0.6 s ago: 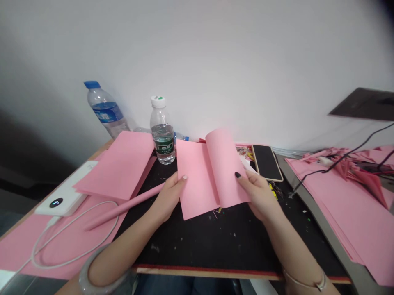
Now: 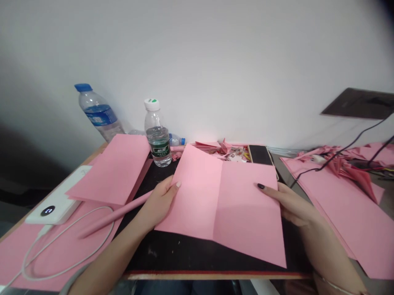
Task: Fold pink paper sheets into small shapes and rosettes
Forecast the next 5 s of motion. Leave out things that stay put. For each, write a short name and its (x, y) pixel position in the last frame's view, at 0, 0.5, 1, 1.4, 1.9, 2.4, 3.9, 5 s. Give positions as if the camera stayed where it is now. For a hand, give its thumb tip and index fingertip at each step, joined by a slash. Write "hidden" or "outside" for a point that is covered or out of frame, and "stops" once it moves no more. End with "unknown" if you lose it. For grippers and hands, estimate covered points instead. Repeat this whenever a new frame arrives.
creased pink paper sheet: (219, 202) (219, 218) (222, 238) (218, 238) (215, 239) (221, 236) (219, 190) (219, 176)
left hand: (181, 180)/(187, 176) (171, 209)/(180, 182) (221, 225)/(229, 202) (213, 219)/(218, 199) (205, 207)/(211, 191) (203, 197)/(206, 180) (198, 181)/(193, 165) (188, 174)/(193, 167)
right hand: (258, 187)/(249, 183) (248, 188)/(240, 188) (257, 198)/(236, 182) (255, 211)/(232, 198) (252, 215)/(230, 205) (259, 201)/(242, 193) (243, 181)/(240, 164) (252, 178)/(251, 167)

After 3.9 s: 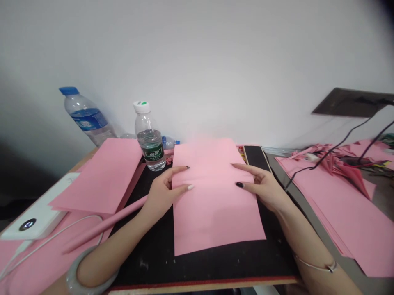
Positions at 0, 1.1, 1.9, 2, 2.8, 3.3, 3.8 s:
creased pink paper sheet: (214, 193) (213, 178) (209, 183) (210, 183) (217, 219) (217, 223) (215, 218)
left hand: (192, 185)/(187, 168) (181, 178)/(186, 171) (188, 187)/(193, 185) (186, 186)/(190, 181) (190, 179)/(188, 182) (194, 189)/(193, 187) (191, 185)/(186, 195)
right hand: (238, 183)/(234, 165) (247, 179)/(245, 168) (238, 184)/(234, 182) (240, 183)/(236, 181) (218, 183)/(228, 188) (210, 186)/(218, 191) (208, 184)/(216, 189)

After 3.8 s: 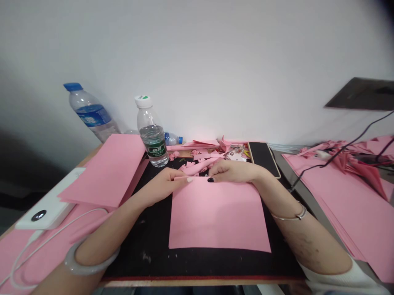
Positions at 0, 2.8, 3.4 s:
creased pink paper sheet: (218, 215) (215, 201) (215, 201)
left hand: (193, 181)/(188, 191) (130, 120)/(119, 109) (167, 137)/(148, 120)
right hand: (210, 181)/(218, 185) (232, 160)/(233, 165) (124, 93)/(156, 108)

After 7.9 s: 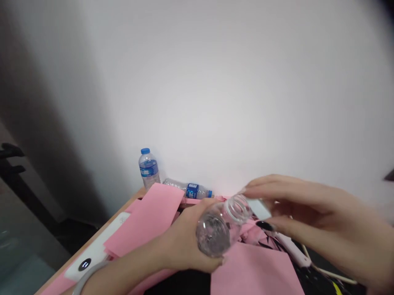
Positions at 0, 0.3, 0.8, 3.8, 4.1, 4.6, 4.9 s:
clear water bottle with green label: (217, 229) (208, 221) (197, 202) (185, 195) stops
white bottle cap with green logo: hidden (232, 198) hidden (186, 168) stops
left hand: (224, 264)/(227, 207) (215, 242)/(217, 203) (206, 216)/(204, 189) (230, 185)/(231, 184) (238, 184)/(242, 185) (215, 130)/(228, 127) (270, 219)/(262, 223)

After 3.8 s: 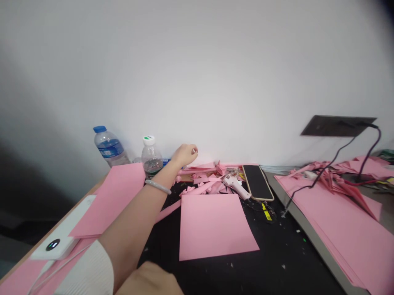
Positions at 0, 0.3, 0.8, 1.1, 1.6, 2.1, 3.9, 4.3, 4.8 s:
creased pink paper sheet: (215, 225) (215, 225) (215, 225) (215, 225) (215, 230) (210, 235) (205, 221) stops
left hand: (197, 153)/(198, 152) (202, 150)/(206, 151) (172, 98)/(186, 94) (223, 172)/(218, 176) (207, 204)/(208, 198) (201, 200)/(202, 206) unknown

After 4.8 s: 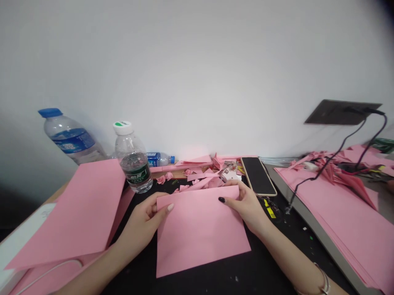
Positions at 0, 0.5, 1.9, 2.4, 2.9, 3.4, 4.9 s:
creased pink paper sheet: (201, 228) (202, 229) (202, 232) (202, 231) (202, 233) (202, 235) (196, 251)
left hand: (174, 204)/(173, 198) (174, 203)/(174, 200) (173, 206)/(174, 202) (174, 206)/(175, 202) (175, 206)/(176, 202) (175, 207)/(176, 201) (187, 211)/(192, 202)
right hand: (221, 198)/(225, 187) (226, 190)/(224, 194) (221, 195)/(225, 192) (223, 192)/(224, 191) (221, 196)/(223, 187) (225, 191)/(223, 187) (205, 203)/(200, 204)

